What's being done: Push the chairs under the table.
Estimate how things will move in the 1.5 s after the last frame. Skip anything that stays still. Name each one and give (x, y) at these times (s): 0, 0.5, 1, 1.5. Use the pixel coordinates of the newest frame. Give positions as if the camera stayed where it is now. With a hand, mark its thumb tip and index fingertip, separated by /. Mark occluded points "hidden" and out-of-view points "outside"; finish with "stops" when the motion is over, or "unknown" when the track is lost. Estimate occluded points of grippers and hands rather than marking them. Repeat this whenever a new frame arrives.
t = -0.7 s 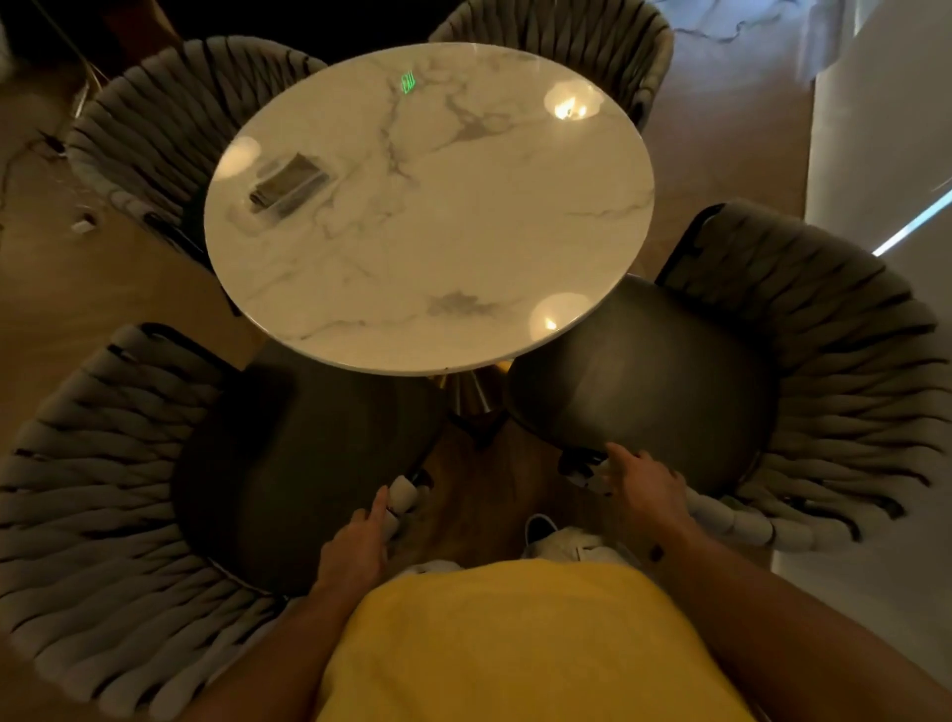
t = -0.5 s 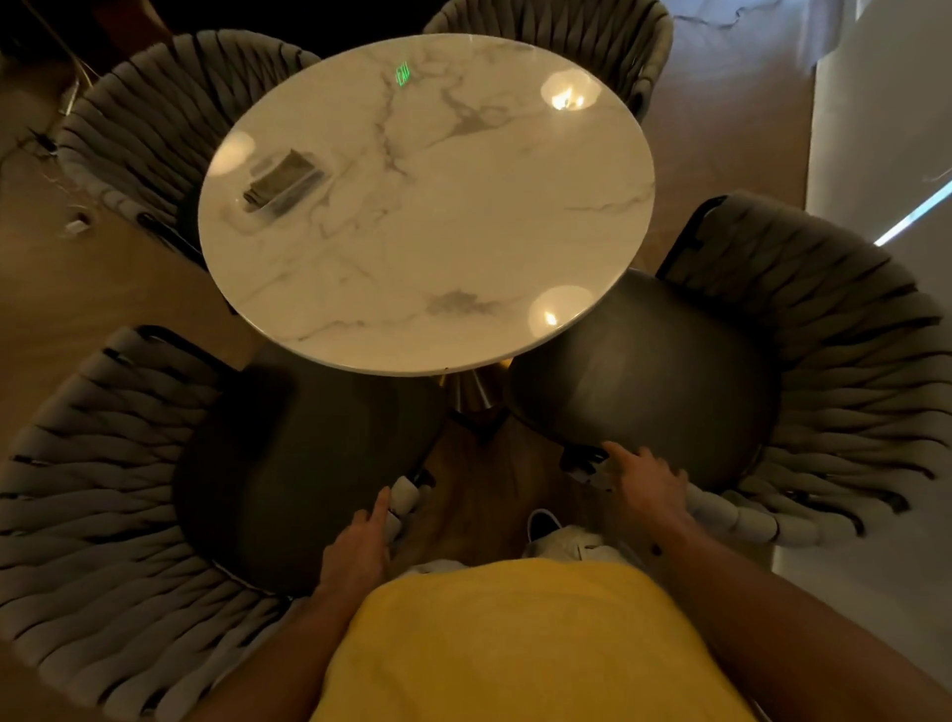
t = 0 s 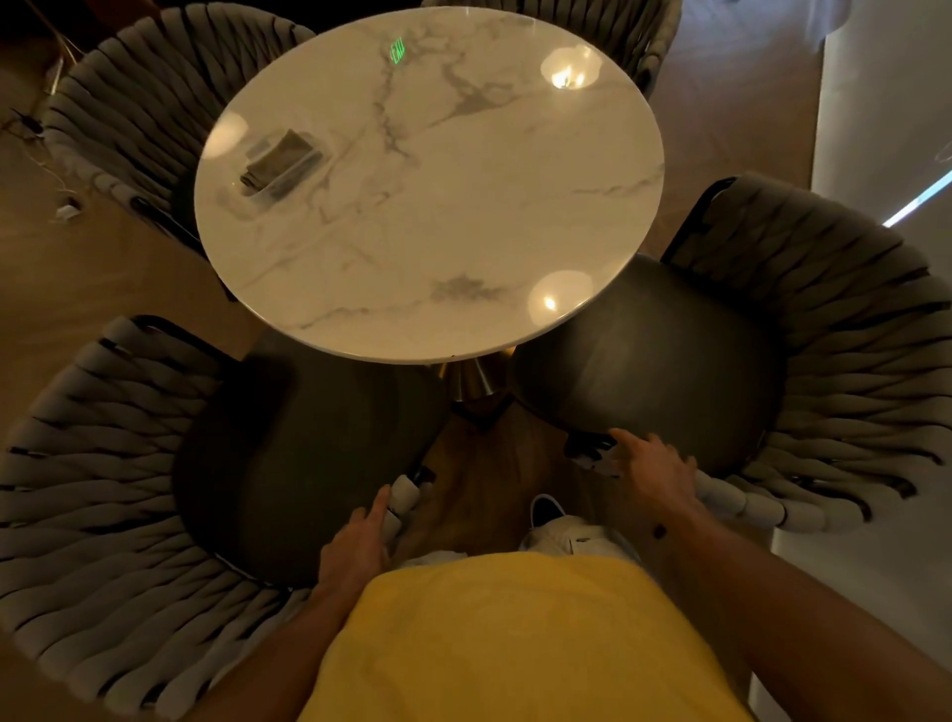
grey woven chair with dark seat: (223, 488) (217, 496) (204, 503) (182, 547)
grey woven chair with dark seat: (744, 359) (738, 362) (717, 383) (685, 441)
left hand: (391, 543)/(383, 479) (382, 559)/(376, 492) (374, 563)/(362, 514) (315, 683)/(313, 648)
right hand: (623, 464)/(615, 424) (621, 461)/(616, 427) (583, 471)/(592, 438) (467, 579)/(464, 548)

